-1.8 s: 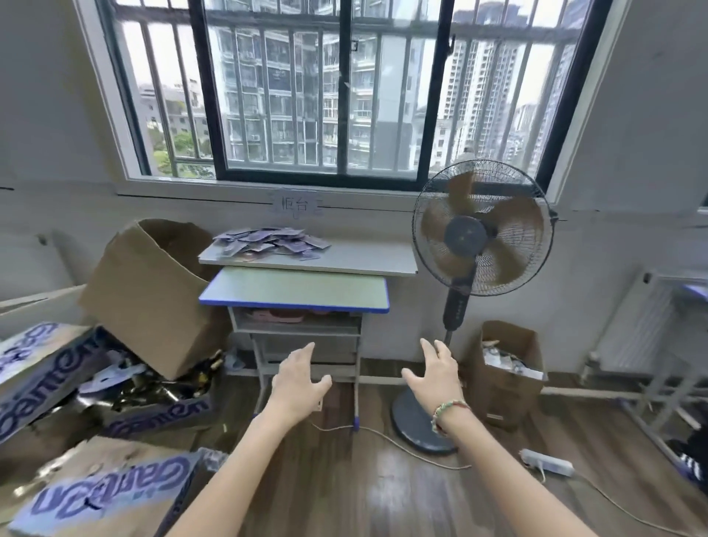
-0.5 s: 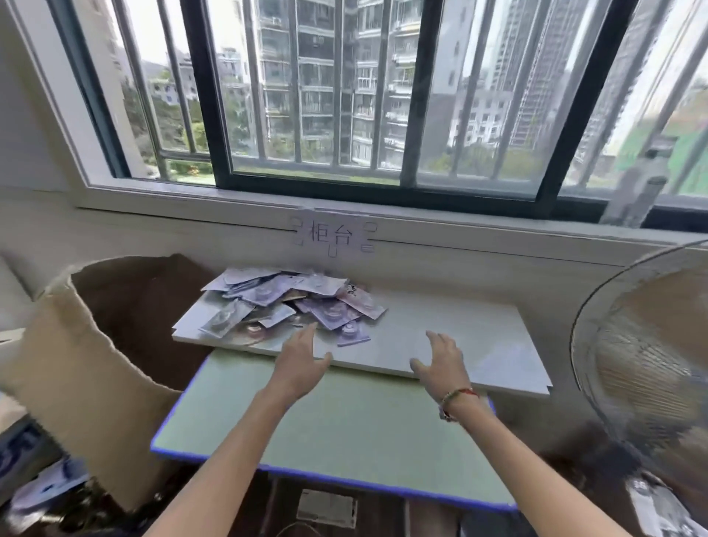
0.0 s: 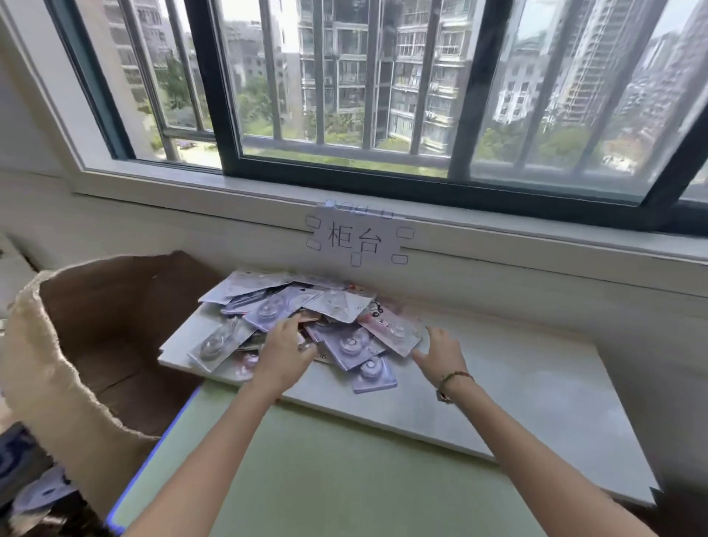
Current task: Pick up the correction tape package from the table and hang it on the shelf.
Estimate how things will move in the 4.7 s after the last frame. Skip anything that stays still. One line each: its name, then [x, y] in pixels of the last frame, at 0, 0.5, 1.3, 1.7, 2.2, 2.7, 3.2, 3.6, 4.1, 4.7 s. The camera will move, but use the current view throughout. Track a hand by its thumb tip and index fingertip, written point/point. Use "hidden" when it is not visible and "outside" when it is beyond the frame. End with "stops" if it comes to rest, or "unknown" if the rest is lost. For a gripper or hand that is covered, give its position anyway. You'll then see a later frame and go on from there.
white correction tape package: [337, 303] [337, 303] [338, 309] [345, 325] [348, 320] [370, 313] [427, 426] outside hidden hidden
pink panda correction tape package: [389, 329] [381, 321] [417, 346] [417, 348] [426, 341] [467, 338] outside hidden hidden hidden
left hand: [314, 344]/[299, 314] [331, 320]/[321, 294] [349, 329]/[359, 300] [372, 327]/[333, 299] [370, 333]/[329, 285] [395, 338]/[337, 285] [460, 485]/[395, 367] unknown
right hand: [413, 347]/[425, 326] [392, 324]/[391, 321] [416, 352]/[428, 343] [402, 360]/[435, 336] [411, 353]/[446, 329] [440, 348]/[502, 322] outside unknown

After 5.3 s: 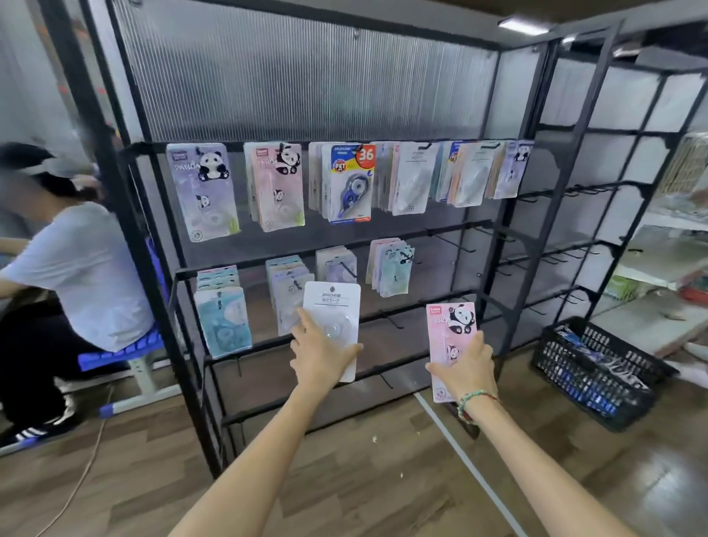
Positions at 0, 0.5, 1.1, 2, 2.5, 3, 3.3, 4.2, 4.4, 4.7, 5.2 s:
white correction tape package: [331, 329] [360, 304] [362, 302] [351, 294] [345, 288] [347, 283] [347, 283] hidden hidden hidden hidden
pink panda correction tape package: [452, 350] [444, 290] [428, 286] [414, 283] [404, 275] [405, 271] [405, 271] hidden hidden hidden hidden
left hand: [363, 345]/[297, 308] [383, 312]/[325, 292] [384, 310]/[329, 293] [373, 303]/[325, 288] [366, 295]/[320, 285] [368, 297]/[321, 282] [358, 311]/[318, 293] unknown
right hand: [426, 364]/[480, 331] [428, 305]/[455, 275] [416, 303]/[433, 277] [401, 299]/[422, 270] [390, 290]/[404, 270] [396, 295]/[420, 270] [386, 308]/[390, 285] outside unknown

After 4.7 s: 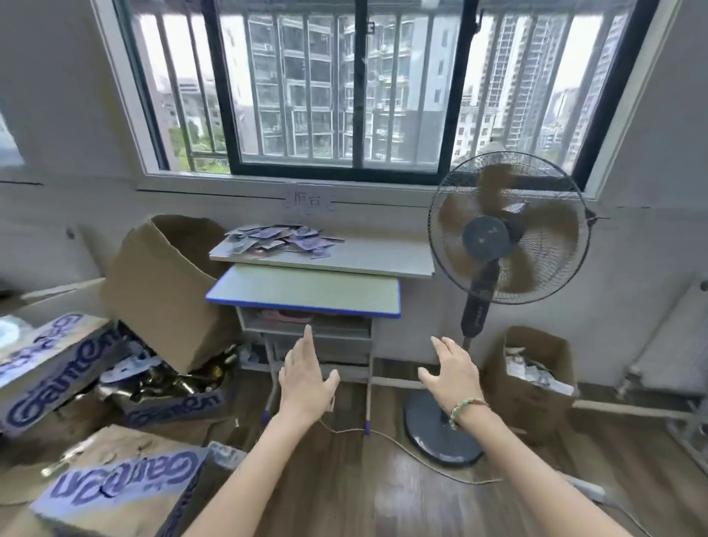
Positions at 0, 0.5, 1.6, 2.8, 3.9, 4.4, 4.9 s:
purple correction tape package: hidden hidden [271, 214] [271, 224] [291, 218] [323, 225] [371, 235]
purple correction tape package: hidden hidden [308, 231] [317, 240] [335, 230] [374, 230] [414, 254]
left hand: [335, 364]/[302, 322] [307, 299]/[280, 277] [277, 244]/[262, 234] [279, 232]/[269, 229] [303, 227]/[282, 217] [336, 234]/[316, 223] [382, 247]/[371, 231]
right hand: [419, 364]/[434, 334] [379, 284]/[387, 268] [320, 244]/[326, 240] [308, 245]/[327, 242] [326, 242]/[352, 230] [363, 244]/[397, 234] [405, 266]/[448, 268]

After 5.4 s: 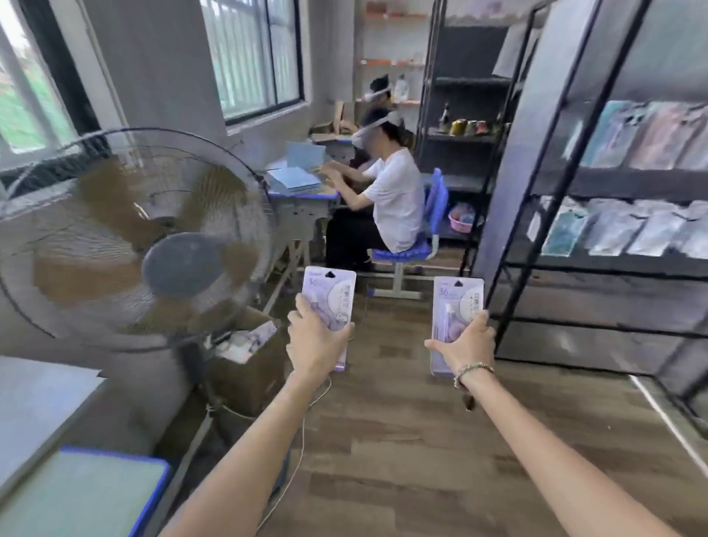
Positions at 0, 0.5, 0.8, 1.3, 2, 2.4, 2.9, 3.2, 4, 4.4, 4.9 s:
purple correction tape package: [327, 316] [568, 275] [632, 262] [685, 234] [703, 242] [700, 242] [694, 245] [680, 243] [689, 232] stops
purple correction tape package: [457, 324] [700, 315] outside outside outside outside outside outside outside stops
left hand: [354, 324]/[304, 301] [591, 289]/[541, 261] [656, 276]/[606, 246] [703, 247]/[661, 217] outside/[671, 232] outside/[668, 232] outside/[661, 231] [697, 252]/[651, 232] [705, 246]/[655, 224] outside/[687, 222] [672, 261]/[641, 242]
right hand: [424, 341]/[486, 313] [650, 324]/outside outside outside outside outside outside outside outside outside [690, 256]/[677, 233]

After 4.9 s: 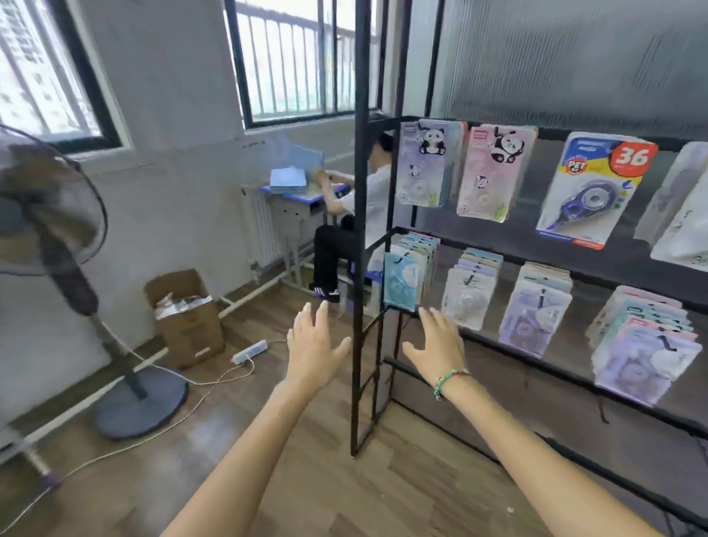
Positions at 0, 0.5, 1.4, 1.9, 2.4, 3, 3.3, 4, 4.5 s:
left hand: [347, 331]/[320, 296] [36, 369]/outside outside outside outside outside outside outside outside
right hand: [403, 336]/[422, 304] [130, 344]/[147, 304] outside outside outside outside outside outside outside

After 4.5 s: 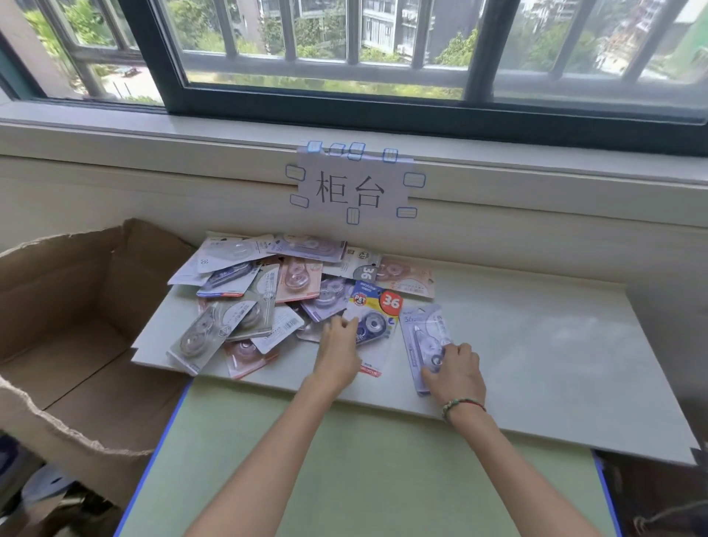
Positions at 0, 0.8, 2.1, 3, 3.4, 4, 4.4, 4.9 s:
blue and yellow correction tape package: [370, 327] [383, 369] [393, 357] hidden hidden hidden hidden hidden
purple correction tape package: [428, 347] [446, 385] [505, 378] hidden hidden hidden hidden hidden
left hand: [342, 348]/[353, 315] [407, 383]/[368, 347] [423, 392]/[352, 319] unknown
right hand: [428, 360]/[444, 348] [437, 397]/[471, 379] [472, 408]/[551, 359] unknown

